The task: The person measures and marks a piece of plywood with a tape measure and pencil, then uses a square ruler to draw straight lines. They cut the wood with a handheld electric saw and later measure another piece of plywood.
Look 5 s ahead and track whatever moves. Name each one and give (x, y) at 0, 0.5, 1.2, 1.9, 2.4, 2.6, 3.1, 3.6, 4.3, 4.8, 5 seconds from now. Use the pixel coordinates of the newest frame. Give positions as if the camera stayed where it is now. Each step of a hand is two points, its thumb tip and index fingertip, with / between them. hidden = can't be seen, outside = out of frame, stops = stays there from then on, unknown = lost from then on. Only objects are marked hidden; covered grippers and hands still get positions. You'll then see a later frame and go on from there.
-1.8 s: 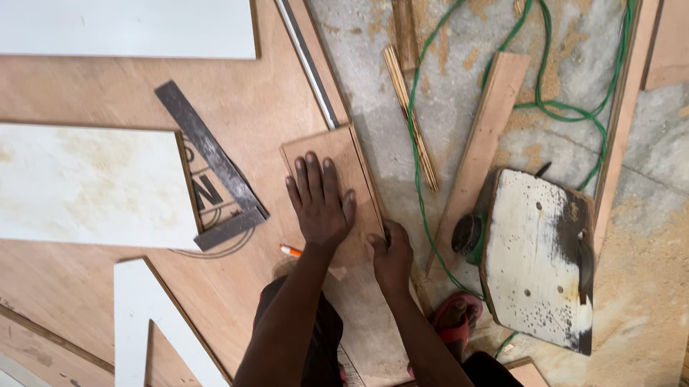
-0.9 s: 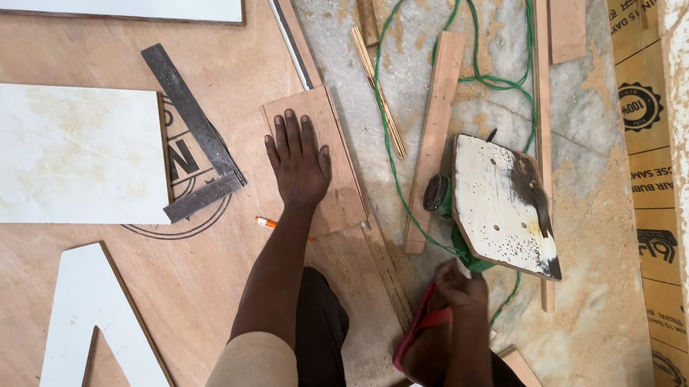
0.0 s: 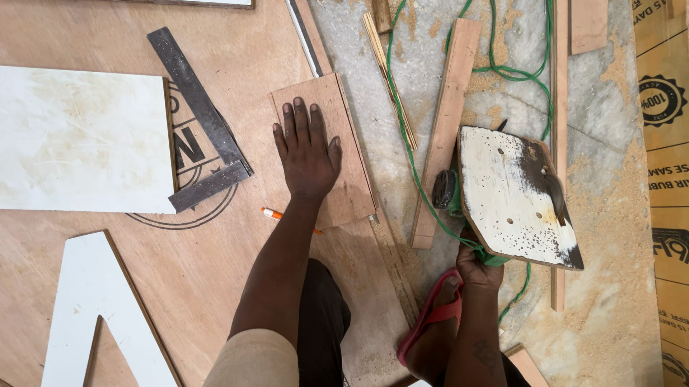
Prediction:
green electric saw with white base plate: (508, 199) (519, 193) (404, 163) (361, 134) (355, 151) (415, 180) (493, 207) (549, 192) (562, 239) stops
small plain plywood piece: (325, 153) (320, 152) (292, 154) (274, 152) (278, 160) (298, 160) stops
black metal try square: (208, 116) (208, 116) (208, 116) (208, 116) (208, 116) (208, 116) (260, 137) (297, 122) (304, 101) (294, 112) (220, 140)
left hand: (334, 136)/(311, 105) (333, 134)/(314, 103) (328, 136)/(312, 102) (329, 137)/(314, 101) (334, 134)/(314, 100) (286, 152)/(245, 123) (275, 203)/(275, 186) (309, 185)/(305, 167) (332, 181)/(307, 134) (313, 166)/(299, 145) (273, 177)/(255, 164)
right hand: (497, 230)/(484, 221) (526, 238)/(517, 225) (445, 194)/(448, 167) (414, 173)/(420, 146) (422, 161)/(427, 149) (481, 193)/(482, 181) (549, 239)/(543, 233) (567, 231)/(570, 231) (258, 151)/(279, 133) (290, 151)/(325, 124) (298, 144)/(341, 114)

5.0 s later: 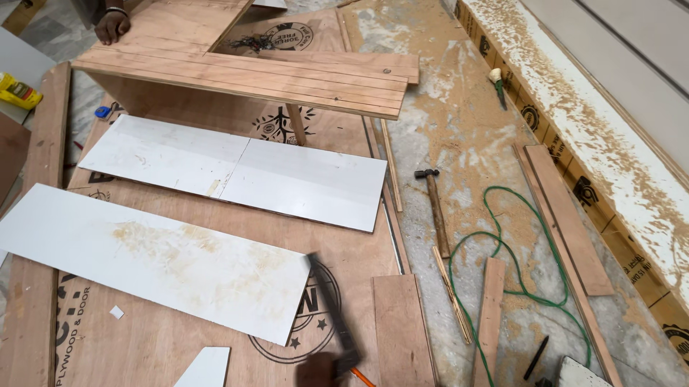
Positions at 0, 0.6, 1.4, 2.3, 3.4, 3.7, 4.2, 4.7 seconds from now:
small plain plywood piece: (403, 330) (394, 334) (398, 347) (262, 328) (272, 340) stops
black metal try square: (335, 314) (240, 378) (218, 357) stops
orange pencil: (362, 377) (362, 377) (274, 362) outside stops
plywood piece with black lettering: hidden hidden hidden (120, 85) (86, 179) (247, 233) (378, 324) (382, 306)
left hand: (347, 365)/(338, 349) outside outside/(272, 381) (275, 327)/(269, 324) (130, 163)/(136, 166) (262, 270)/(267, 272) (396, 379)/(391, 386) (280, 348)/(257, 334)
right hand: (381, 332)/(413, 319) (392, 373)/(438, 355) (430, 385)/(436, 386) (346, 353)/(350, 314) (380, 386)/(381, 333) (377, 348)/(388, 328) (426, 338)/(423, 330) (425, 341)/(429, 333)

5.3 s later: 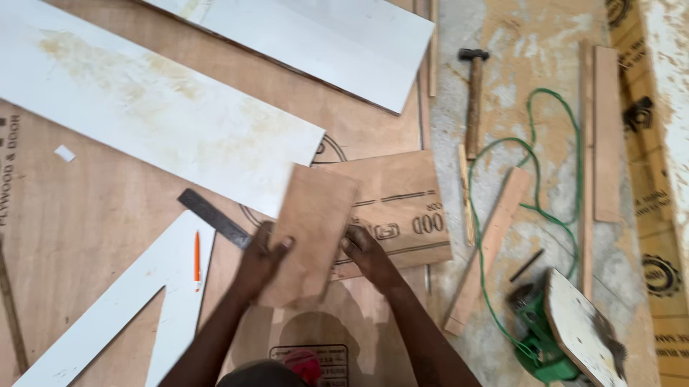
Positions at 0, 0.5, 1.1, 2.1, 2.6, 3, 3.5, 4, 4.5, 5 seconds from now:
small plain plywood piece: (310, 236) (291, 228) (280, 225) (224, 375) (256, 354) stops
plywood piece with black lettering: (388, 213) (388, 213) (388, 213) (389, 211) (378, 196) (479, 206) (526, 176) (408, 218) (369, 219) (372, 232)
thin wood strip: hidden (305, 199) (338, 198) (504, 134) (598, 97) stops
left hand: (293, 237)/(282, 230) (278, 234)/(273, 239) (260, 228)/(239, 229) (234, 306)/(218, 287) (253, 286)/(237, 264) (283, 350)/(274, 321) (243, 262)/(244, 246) (248, 182)/(239, 177) (248, 162)/(240, 155) (240, 169)/(232, 157)
right hand: (350, 241)/(348, 232) (329, 233)/(327, 233) (360, 240)/(361, 233) (425, 239)/(443, 221) (429, 212)/(442, 204) (537, 199)/(548, 200) (600, 217)/(595, 220) (476, 235)/(476, 234) (430, 236)/(427, 223) (438, 247)/(438, 231)

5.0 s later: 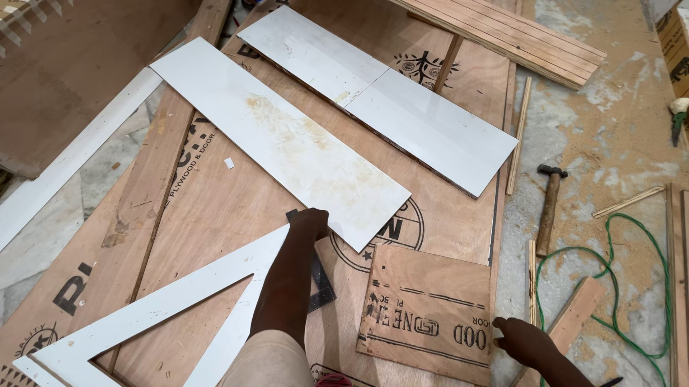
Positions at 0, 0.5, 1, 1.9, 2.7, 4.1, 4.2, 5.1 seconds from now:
plywood piece with black lettering: (427, 313) (429, 316) (431, 335) (441, 316) stops
blue and white tape measure: hidden (297, 149) (297, 149) (438, 353) outside outside stops
left hand: (325, 233)/(321, 223) (318, 207)/(296, 203) (366, 317)/(355, 293) (436, 340)/(429, 338) (485, 293)/(473, 284) (489, 282)/(475, 278) (488, 282)/(475, 278) (484, 277)/(476, 278)
right hand: (495, 341)/(496, 326) (496, 343)/(495, 328) (466, 366)/(468, 355) (436, 365)/(438, 338) outside outside stops

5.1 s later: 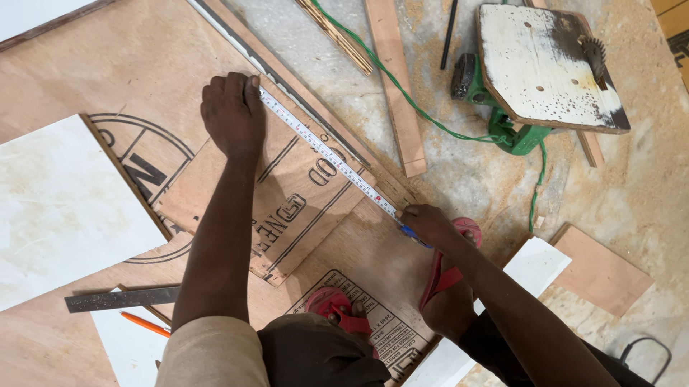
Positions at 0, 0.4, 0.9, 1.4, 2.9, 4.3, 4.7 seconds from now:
plywood piece with black lettering: (271, 188) (271, 188) (271, 188) (271, 188) (273, 187) (257, 189) (257, 189)
blue and white tape measure: (413, 233) (410, 244) (408, 249) (402, 253) (384, 160) (384, 89) (382, 90)
left hand: (253, 77)/(249, 87) (259, 85)/(251, 89) (263, 95)/(259, 95) (266, 92)/(258, 98) (240, 226)/(205, 221) (208, 171)/(175, 169) (205, 173)/(175, 165)
right hand: (399, 212)/(402, 227) (401, 220)/(405, 235) (403, 222)/(406, 233) (395, 226)/(398, 239) (361, 144)/(371, 153) (367, 100)/(385, 100) (368, 99)/(386, 100)

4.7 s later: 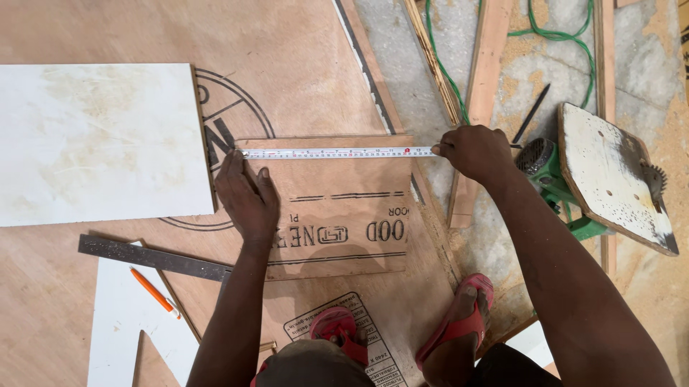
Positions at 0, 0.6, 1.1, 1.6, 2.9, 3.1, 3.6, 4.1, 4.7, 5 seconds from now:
plywood piece with black lettering: (326, 206) (326, 206) (326, 206) (326, 206) (337, 212) (346, 217) (342, 222) stops
blue and white tape measure: (458, 149) (456, 155) (456, 153) (454, 154) (454, 223) (437, 272) (363, 292) (329, 277) (293, 153) (281, 160)
left hand: (262, 170)/(237, 153) (263, 169)/(231, 155) (263, 170)/(239, 155) (266, 169)/(249, 154) (280, 198)/(245, 178) (307, 256)/(264, 234) (359, 270)/(365, 259) (347, 242)/(347, 247) (307, 153)/(300, 148) (292, 165)/(288, 157)
right hand: (434, 150)/(448, 155) (439, 154)/(452, 152) (440, 153)/(454, 154) (439, 153)/(452, 152) (451, 197)/(448, 201) (440, 241)/(434, 247) (371, 272)/(364, 270) (426, 193)/(430, 173) (414, 122)/(413, 112) (400, 120)/(404, 117)

